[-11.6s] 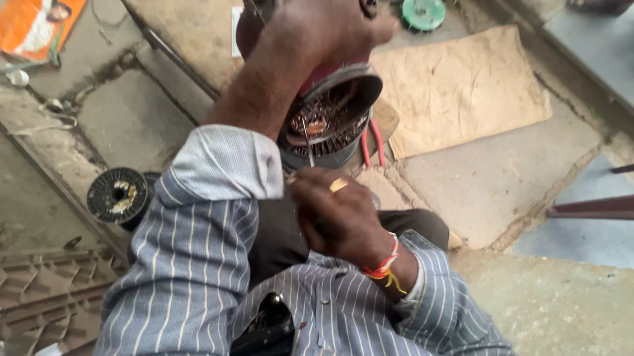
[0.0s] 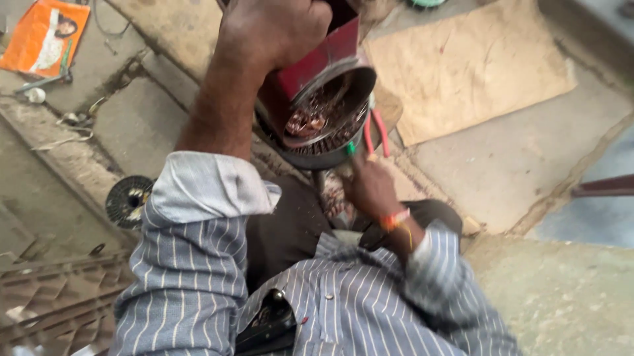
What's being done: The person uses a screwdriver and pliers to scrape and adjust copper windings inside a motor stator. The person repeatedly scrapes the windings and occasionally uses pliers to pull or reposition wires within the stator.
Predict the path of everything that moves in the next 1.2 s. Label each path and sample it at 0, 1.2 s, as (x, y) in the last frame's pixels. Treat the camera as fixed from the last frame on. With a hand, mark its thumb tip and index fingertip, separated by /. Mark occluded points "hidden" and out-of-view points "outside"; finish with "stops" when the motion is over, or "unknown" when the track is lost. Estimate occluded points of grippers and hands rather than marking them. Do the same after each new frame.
green-handled screwdriver: (352, 151) (326, 183)
black smartphone: (269, 321) (353, 224)
left hand: (311, 20)/(317, 3) (329, 252)/(330, 186)
right hand: (341, 177)/(351, 147) (351, 247)/(357, 199)

